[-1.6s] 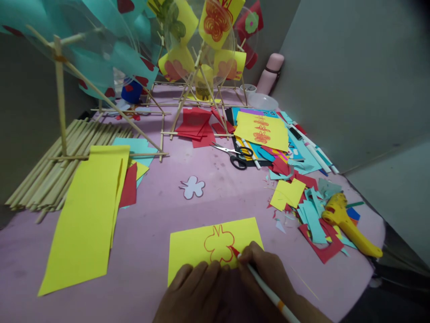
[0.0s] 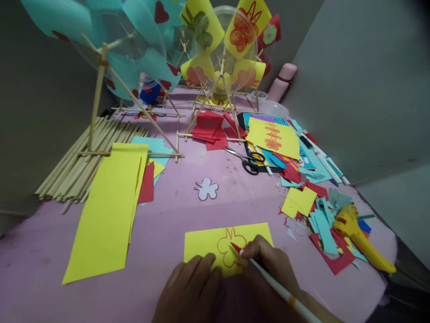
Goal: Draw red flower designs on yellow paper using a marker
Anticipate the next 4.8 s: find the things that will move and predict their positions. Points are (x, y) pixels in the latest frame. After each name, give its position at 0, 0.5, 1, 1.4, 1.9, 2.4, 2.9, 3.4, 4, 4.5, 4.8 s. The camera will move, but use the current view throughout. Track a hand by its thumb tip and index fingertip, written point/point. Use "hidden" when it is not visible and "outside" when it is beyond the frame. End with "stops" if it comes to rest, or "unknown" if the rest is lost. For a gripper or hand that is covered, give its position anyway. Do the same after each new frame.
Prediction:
white marker with red tip: (277, 286) (263, 278) (258, 281) (258, 280) (258, 281) (258, 283) (257, 285) (257, 286) (259, 289) (260, 290) (261, 291)
left hand: (215, 284)/(219, 272) (216, 282)/(218, 263) (218, 283)/(218, 258) (217, 285)/(218, 258) (218, 283)/(219, 257) (217, 284)/(219, 262) stops
right hand: (245, 263)/(246, 267) (239, 254)/(238, 257) (236, 258)/(231, 261) (235, 258)/(231, 261) (235, 259)/(231, 262) (235, 260)/(230, 264) (232, 261)/(230, 266) (232, 260)/(232, 270) (231, 266)/(233, 272) (234, 268)/(235, 274) (235, 266)/(238, 275)

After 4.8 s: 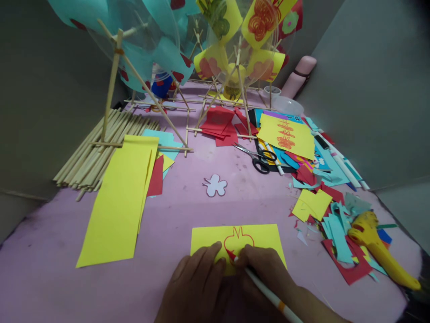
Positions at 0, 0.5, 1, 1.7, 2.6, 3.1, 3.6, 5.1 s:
white marker with red tip: (267, 292) (270, 293) (272, 293) (275, 291) (279, 289) (277, 290) (275, 292) (273, 297)
right hand: (240, 264)/(243, 273) (243, 268)/(244, 276) (247, 270)/(243, 275) (246, 270)/(244, 273) (250, 268)/(249, 270) (248, 266)/(250, 272) (246, 271)/(244, 275) (248, 271)/(247, 284)

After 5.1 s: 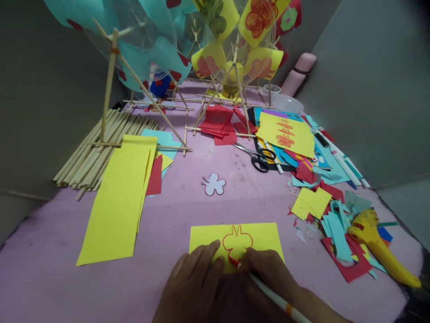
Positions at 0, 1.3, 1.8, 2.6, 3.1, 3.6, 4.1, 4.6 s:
white marker with red tip: (271, 295) (275, 283) (278, 283) (277, 284) (279, 285) (282, 284) (285, 282) (299, 261)
left hand: (220, 277)/(223, 258) (214, 271)/(224, 268) (214, 270)/(224, 268) (215, 269)/(224, 268) (215, 269)/(224, 266) (214, 270)/(223, 265) (214, 270)/(224, 264) (215, 268)/(224, 261)
right hand: (246, 269)/(245, 282) (247, 272)/(248, 280) (249, 272)/(251, 279) (251, 277)/(250, 282) (256, 279)/(252, 284) (257, 278)/(255, 283) (257, 274)/(258, 281) (265, 258)/(269, 260)

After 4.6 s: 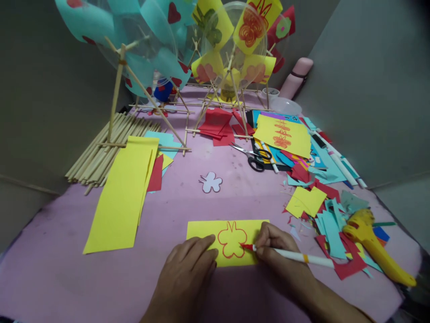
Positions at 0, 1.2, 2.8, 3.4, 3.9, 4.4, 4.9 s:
white marker with red tip: (289, 255) (289, 272) (266, 236) (274, 227) (281, 219) (247, 170) (239, 183)
yellow paper with one red flower outline: (230, 243) (233, 241) (238, 237) (238, 237) (236, 218) (214, 163) (214, 169)
pale purple butterfly cutout: (212, 182) (212, 182) (207, 181) (178, 160) (151, 153) stops
left hand: (209, 260)/(218, 254) (210, 256)/(215, 227) (204, 193)/(205, 180) (169, 153)/(168, 159) (201, 197)/(209, 191) (185, 159)/(190, 155) (201, 179)/(209, 164)
right hand: (257, 252)/(261, 254) (256, 251)/(261, 257) (257, 221)/(250, 218) unknown

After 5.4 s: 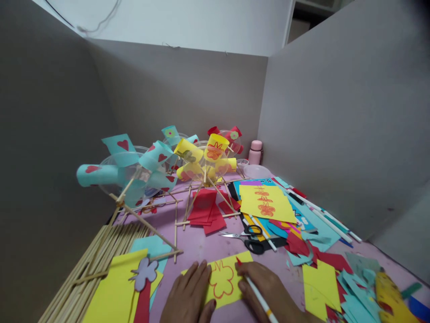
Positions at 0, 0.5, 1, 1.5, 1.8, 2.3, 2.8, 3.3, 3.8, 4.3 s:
white marker with red tip: (259, 295) (266, 284) (256, 268) (253, 281) (252, 281) (251, 281) (249, 281) (248, 282) stops
left hand: (209, 296)/(212, 268) (209, 302)/(210, 268) (213, 303)/(210, 286) (214, 306)/(210, 273) (214, 305)/(210, 274) (212, 305)/(209, 273) stops
right hand: (241, 280)/(234, 276) (241, 263)/(238, 266) (232, 264)/(236, 267) (234, 274)/(234, 278) (234, 274)/(233, 278) (234, 273)/(232, 278) (232, 274)/(230, 278) (230, 276)/(229, 279) (230, 277)/(228, 281) (229, 278)/(227, 282)

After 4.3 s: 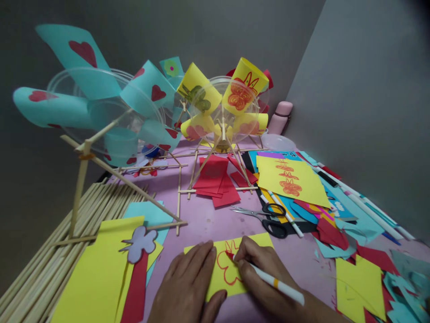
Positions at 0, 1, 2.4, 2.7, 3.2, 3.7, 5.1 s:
white marker with red tip: (266, 277) (263, 279) (261, 282) (261, 283) (262, 284) (263, 280) (266, 265)
right hand: (242, 265)/(240, 269) (240, 269)/(236, 274) (237, 273)/(232, 277) (238, 274)/(232, 280) (238, 277)/(231, 283) (241, 277)/(236, 282) (246, 270)/(242, 273)

